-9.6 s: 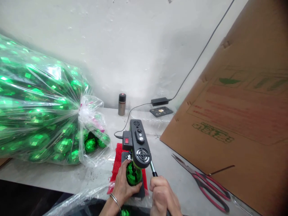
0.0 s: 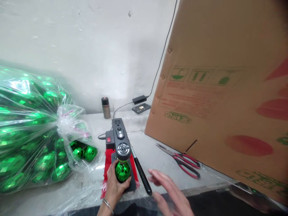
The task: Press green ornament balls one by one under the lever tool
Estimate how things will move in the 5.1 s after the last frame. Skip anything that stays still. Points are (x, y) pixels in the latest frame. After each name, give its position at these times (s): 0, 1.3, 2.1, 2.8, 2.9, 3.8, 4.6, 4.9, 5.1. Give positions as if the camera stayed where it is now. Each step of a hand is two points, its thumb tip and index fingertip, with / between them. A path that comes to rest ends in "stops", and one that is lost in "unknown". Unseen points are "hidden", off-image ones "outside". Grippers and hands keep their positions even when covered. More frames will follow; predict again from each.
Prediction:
green faceted ornament ball: (123, 171) (125, 173) (125, 173) (125, 173) (125, 172) (124, 172) (124, 172) (122, 173) (121, 201)
left hand: (127, 175)/(118, 161) (129, 177)/(121, 162) (128, 176)/(120, 162) (128, 177)/(120, 162) (128, 176)/(119, 162) (129, 176)/(119, 162) (127, 177)/(119, 163) (126, 181)/(116, 166) (122, 198)/(114, 183)
right hand: (152, 193)/(147, 174) (135, 175)/(127, 176) (136, 177)/(128, 178) (136, 176)/(128, 177) (136, 177)/(128, 178) (137, 177)/(128, 177) (136, 164)/(128, 171) stops

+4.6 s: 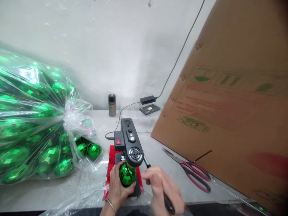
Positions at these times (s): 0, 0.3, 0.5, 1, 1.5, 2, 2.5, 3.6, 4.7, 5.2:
black-gripped press lever: (159, 186) (157, 185) (156, 187) (154, 186) (154, 187) (157, 184) (158, 186) (155, 191) stops
green faceted ornament ball: (128, 175) (126, 175) (123, 205) hidden hidden hidden hidden hidden hidden hidden
green faceted ornament ball: (94, 151) (94, 151) (94, 151) (92, 153) (89, 151) (112, 177) (127, 177) stops
left hand: (131, 180)/(123, 164) (129, 185)/(119, 167) (124, 202)/(116, 185) (95, 159)/(99, 154) (95, 149)/(86, 142) (112, 170)/(108, 164) (130, 181)/(121, 163) (132, 181)/(123, 164) stops
right hand: (151, 176)/(141, 182) (150, 175)/(141, 183) (149, 176)/(141, 183) (148, 177)/(141, 185) (148, 179)/(140, 186) (150, 173)/(143, 185) (150, 173)/(143, 184) (150, 185)/(140, 187) stops

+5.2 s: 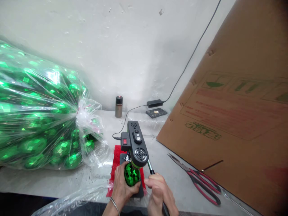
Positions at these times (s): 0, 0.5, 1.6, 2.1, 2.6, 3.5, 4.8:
black-gripped press lever: (159, 190) (155, 195) hidden hidden (159, 184) (162, 184) (160, 187)
green faceted ornament ball: (89, 146) (89, 146) (89, 146) (91, 143) (93, 149) (126, 171) (132, 175)
left hand: (135, 180)/(128, 163) (135, 180)/(128, 163) (97, 156)/(102, 148) (97, 149)/(95, 139) (89, 145)/(93, 143) (129, 175)/(119, 162) (134, 181)/(126, 163)

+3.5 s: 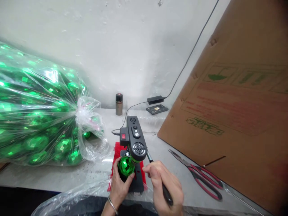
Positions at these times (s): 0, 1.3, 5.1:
green faceted ornament ball: (126, 167) (133, 171) hidden
left hand: (130, 171)/(120, 158) (135, 177)/(127, 159) (95, 153)/(98, 150)
right hand: (153, 169)/(144, 177) (152, 175)/(142, 178) (151, 164)/(144, 173)

